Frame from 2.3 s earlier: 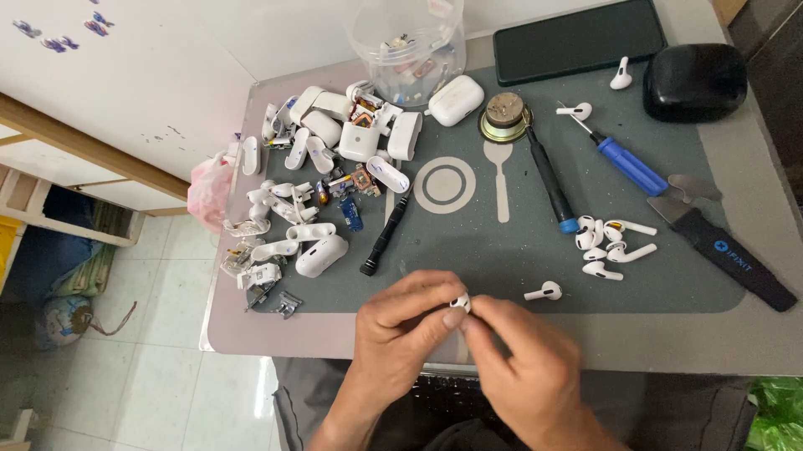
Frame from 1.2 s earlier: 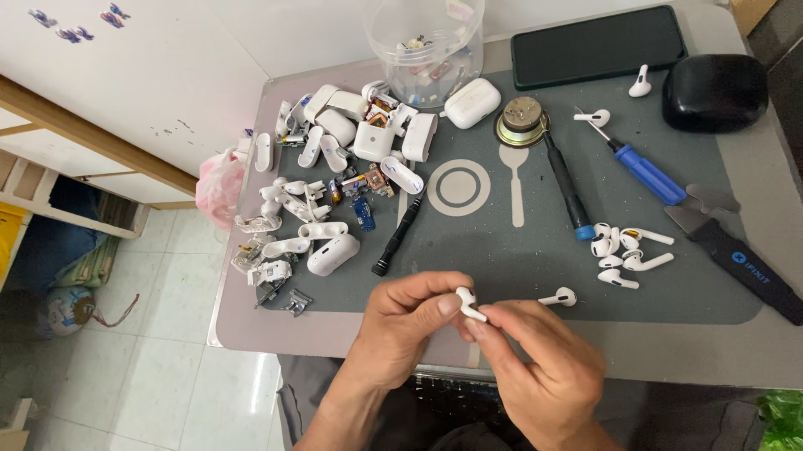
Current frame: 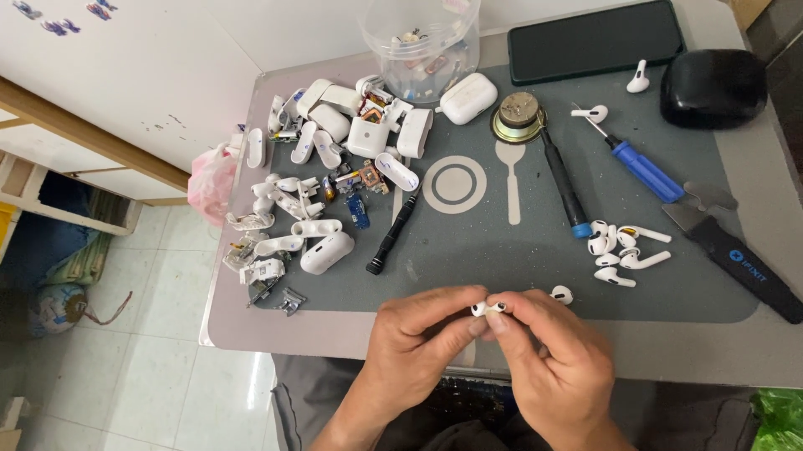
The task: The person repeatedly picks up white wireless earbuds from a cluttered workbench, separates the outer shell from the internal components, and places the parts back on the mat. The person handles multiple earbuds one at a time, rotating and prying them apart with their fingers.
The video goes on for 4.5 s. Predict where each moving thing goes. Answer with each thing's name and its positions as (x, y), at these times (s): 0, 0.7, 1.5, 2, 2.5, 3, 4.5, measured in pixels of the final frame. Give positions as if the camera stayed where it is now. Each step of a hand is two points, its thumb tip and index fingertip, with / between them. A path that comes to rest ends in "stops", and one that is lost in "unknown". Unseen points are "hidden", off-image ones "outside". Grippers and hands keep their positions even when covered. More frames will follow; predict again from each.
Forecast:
white wireless earbud: (487, 308) (496, 302) (486, 302) (484, 302) (485, 306) (480, 307) (432, 231)
left hand: (486, 323)/(492, 300) (499, 330)/(498, 286) (467, 314)/(492, 294) (482, 315)/(486, 295) (493, 319)/(488, 296) (482, 317)/(482, 302) (454, 245)/(451, 220)
right hand: (494, 314)/(492, 304) (508, 306)/(500, 303) (491, 313)/(492, 303) (490, 319)/(491, 297) (495, 324)/(502, 307) (484, 327)/(494, 301) (481, 315)/(482, 308)

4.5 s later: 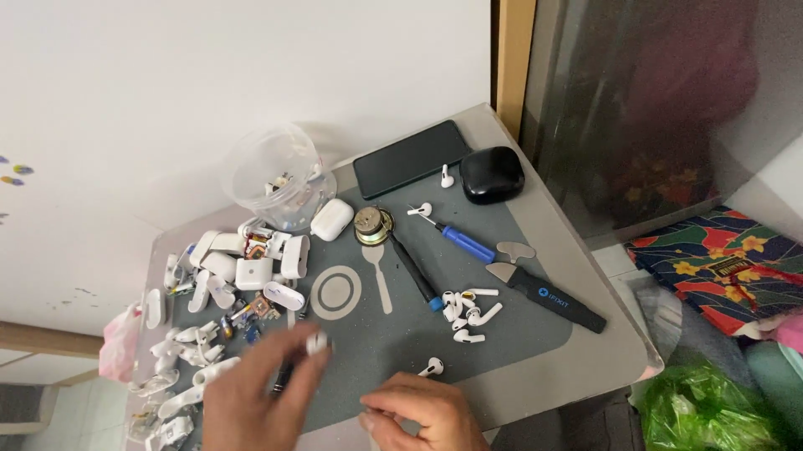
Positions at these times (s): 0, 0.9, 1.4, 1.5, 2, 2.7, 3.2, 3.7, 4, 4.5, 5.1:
white wireless earbud: (316, 343) (454, 189) stops
white wireless earbud: (453, 308) (453, 308) (449, 317) (441, 320) (359, 401) (370, 393) stops
left hand: (324, 354)/(316, 334) (429, 331)/(441, 303) (440, 324)/(431, 329) (436, 328)/(436, 324) (358, 412)/(363, 411) (366, 413)/(366, 388) (360, 413)/(353, 395) (360, 408)/(362, 397) (360, 411)/(361, 390) (357, 411)/(357, 387) (368, 410)/(363, 391)
right hand: (365, 410)/(364, 402) (367, 421)/(360, 422) outside outside (378, 405)/(370, 375) (385, 400)/(379, 388) (385, 400)/(374, 381) (382, 403)/(373, 386) (383, 406)/(375, 390) stops

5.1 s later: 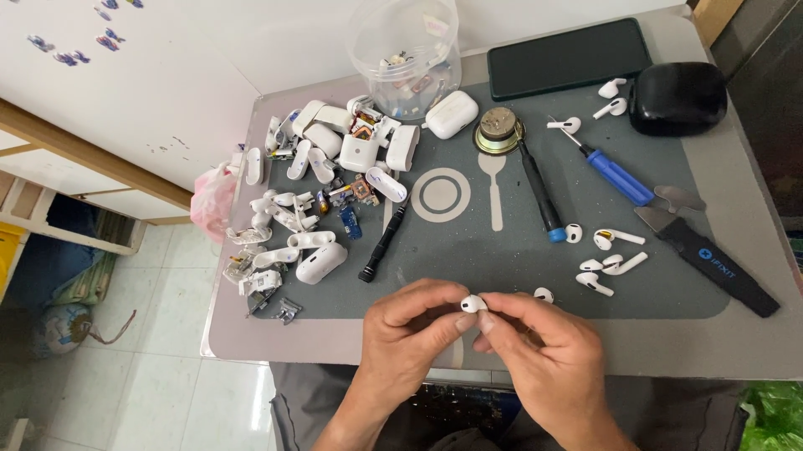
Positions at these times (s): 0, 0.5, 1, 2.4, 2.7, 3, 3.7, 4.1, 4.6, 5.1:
left hand: (472, 318)/(470, 299) (472, 319)/(472, 300) (465, 311)/(468, 292) (478, 321)/(477, 302) (469, 316)/(474, 292) (471, 315)/(478, 292) (458, 300)/(462, 283) (466, 326)/(472, 296) (471, 311)/(473, 305) (470, 306)/(476, 312)
right hand: (482, 322)/(480, 302) (481, 321)/(477, 305) (480, 318)/(474, 301) (487, 317)/(483, 294) (492, 317)/(485, 295) (489, 322)/(484, 291) (498, 312)/(492, 286) (488, 320)/(486, 290) (484, 322)/(478, 295) (482, 323)/(479, 300)

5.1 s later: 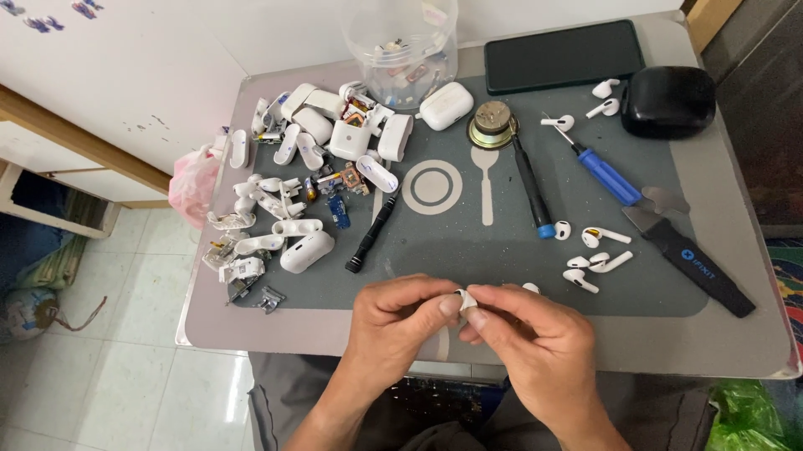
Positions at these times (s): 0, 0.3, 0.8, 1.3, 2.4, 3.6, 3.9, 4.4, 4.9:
left hand: (459, 300)/(465, 305) (457, 301)/(465, 304) (458, 301)/(467, 309) (456, 307)/(470, 290) (460, 303)/(467, 288) (458, 324)/(464, 300) (471, 324)/(471, 321) (465, 310)/(468, 289) (458, 291)/(467, 280)
right hand: (470, 317)/(468, 294) (470, 319)/(469, 296) (470, 318)/(470, 294) (469, 320)/(470, 298) (475, 312)/(473, 293) (476, 318)/(474, 308) (471, 316)/(476, 318) (478, 302)/(471, 289) (478, 297)/(475, 290)

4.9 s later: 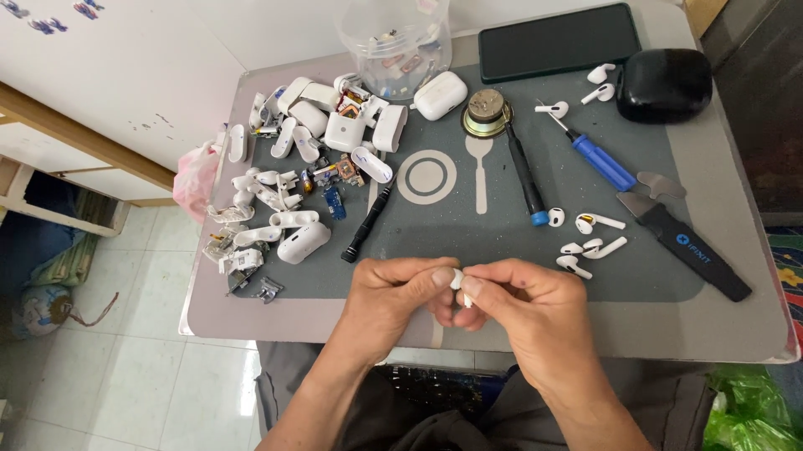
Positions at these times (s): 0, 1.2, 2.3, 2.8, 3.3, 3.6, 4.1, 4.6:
left hand: (446, 276)/(456, 266) (454, 273)/(465, 256) (460, 292)/(461, 263) stops
right hand: (467, 283)/(464, 276) (480, 271)/(471, 266) (474, 294)/(474, 273) stops

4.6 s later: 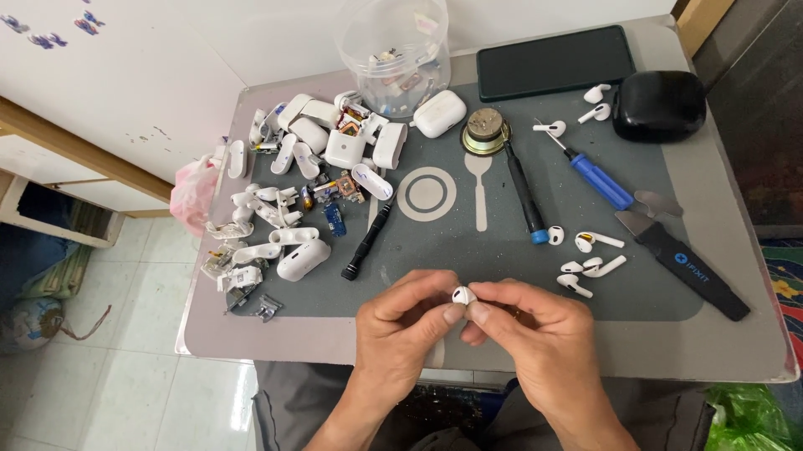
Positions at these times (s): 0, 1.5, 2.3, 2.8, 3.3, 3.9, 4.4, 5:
white wireless earbud: (463, 296) (469, 296) (472, 299) (472, 297) (474, 298) (472, 298) (476, 302) (481, 299)
left hand: (459, 311)/(456, 282) (459, 307)/(465, 290) (468, 313)/(468, 288) (462, 311)/(464, 284) (468, 313)/(471, 291) (465, 309)/(470, 285) (464, 310)/(473, 292) (475, 311)/(479, 288)
right hand: (472, 309)/(469, 290) (474, 311)/(474, 291) (486, 301)/(479, 289) (489, 300)/(479, 289) (487, 303)/(480, 291) (487, 303)/(480, 292) (489, 304)/(482, 292) (494, 302)/(486, 296)

